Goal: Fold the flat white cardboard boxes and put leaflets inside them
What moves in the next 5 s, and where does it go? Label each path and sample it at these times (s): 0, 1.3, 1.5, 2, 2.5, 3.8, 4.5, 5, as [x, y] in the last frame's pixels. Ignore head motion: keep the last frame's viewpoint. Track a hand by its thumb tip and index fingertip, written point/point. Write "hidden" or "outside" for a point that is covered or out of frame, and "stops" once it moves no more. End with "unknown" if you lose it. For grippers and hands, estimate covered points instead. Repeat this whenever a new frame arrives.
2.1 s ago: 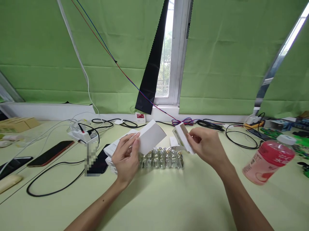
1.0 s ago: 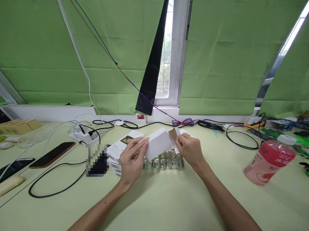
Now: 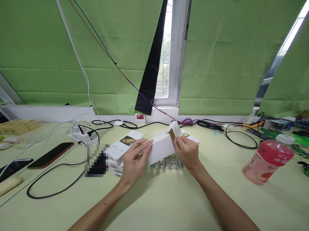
white cardboard box with printed picture: [161, 147] [159, 147] [158, 146] [157, 146] [157, 138] [160, 132] [158, 133] [157, 134]
left hand: [150, 147]/[154, 142] [149, 143]/[151, 141] [148, 142]/[150, 141] [152, 136]/[153, 137] [155, 124]/[155, 127] [162, 119]/[159, 112] unknown
right hand: [179, 137]/[177, 147] [175, 141]/[172, 145] [174, 141]/[171, 146] [173, 142]/[170, 148] [169, 142]/[167, 145] [166, 135]/[164, 140] [163, 139]/[162, 140] [164, 141]/[162, 133]

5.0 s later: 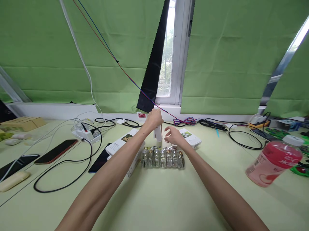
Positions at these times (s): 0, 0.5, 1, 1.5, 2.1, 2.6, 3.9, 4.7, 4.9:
white cardboard box with printed picture: [158, 132] [157, 133] [159, 131] [160, 134] [163, 135] [164, 135] [163, 134] [163, 138] [163, 137]
right hand: [165, 140]/[163, 131] [159, 139]/[157, 125] [160, 140]/[160, 128] [160, 142]/[162, 128] [164, 137]/[164, 130] [164, 130]/[166, 128] [166, 127]/[164, 120] [166, 129]/[165, 128] [166, 130]/[165, 128]

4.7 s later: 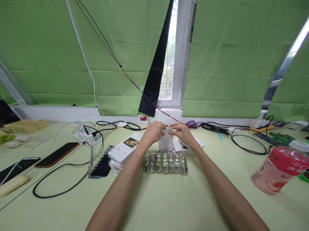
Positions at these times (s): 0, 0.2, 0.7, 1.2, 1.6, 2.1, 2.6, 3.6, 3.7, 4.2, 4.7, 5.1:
right hand: [168, 132]/[168, 131] [169, 133]/[167, 131] [169, 134]/[168, 134] [168, 135]/[167, 136] [169, 136]/[168, 138] [170, 137]/[167, 139] [173, 138]/[165, 135] [172, 129]/[169, 126] [171, 130]/[168, 127] [170, 132]/[169, 133] [170, 129]/[167, 131] [167, 134]/[164, 136]

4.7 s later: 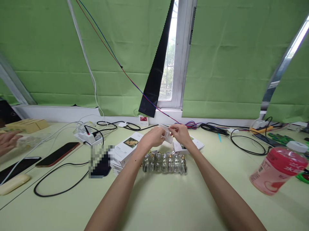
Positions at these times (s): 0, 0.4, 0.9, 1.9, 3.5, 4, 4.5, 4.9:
white cardboard box with printed picture: [166, 137] [164, 137] [164, 143] [165, 144] [164, 140] [161, 139] [158, 138] [157, 137]
left hand: [163, 139]/[164, 140] [167, 144]/[166, 140] [168, 145]/[166, 140] [166, 145]/[165, 140] [164, 147]/[163, 143] [166, 148]/[164, 145] [164, 148]/[165, 148] [170, 147]/[173, 151]
right hand: [169, 129]/[167, 131] [167, 135]/[163, 136] [167, 141]/[162, 144] [166, 141]/[162, 144] [172, 132]/[173, 129] [169, 139]/[170, 136] [164, 138]/[165, 135] [161, 133]/[162, 134]

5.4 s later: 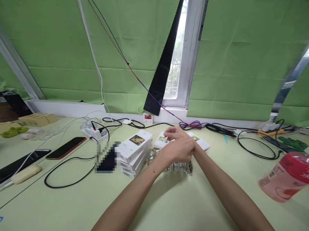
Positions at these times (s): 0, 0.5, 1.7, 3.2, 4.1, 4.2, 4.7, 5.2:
left hand: [188, 153]/[189, 159] [192, 140]/[193, 144] [159, 152]/[161, 153] [158, 156]/[159, 153] [158, 156]/[160, 158] [158, 156]/[160, 158] [158, 155]/[158, 154] [159, 156]/[157, 153]
right hand: [162, 135]/[165, 135] [176, 133]/[177, 133] [185, 146]/[187, 151] [185, 145]/[188, 151] [186, 145]/[189, 151] [186, 145]/[189, 151] [192, 150]/[195, 157] [194, 161]/[194, 164]

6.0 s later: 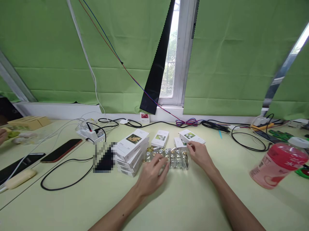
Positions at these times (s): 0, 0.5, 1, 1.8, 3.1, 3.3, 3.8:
left hand: [167, 163]/[168, 163] [175, 180]/[171, 188] [175, 178]/[174, 185] [176, 179]/[173, 187] stops
right hand: [188, 145]/[186, 149] [186, 144]/[186, 145] [185, 150]/[185, 151] [183, 152]/[184, 151] [183, 150]/[188, 155] [182, 150]/[188, 154] [181, 152]/[187, 154]

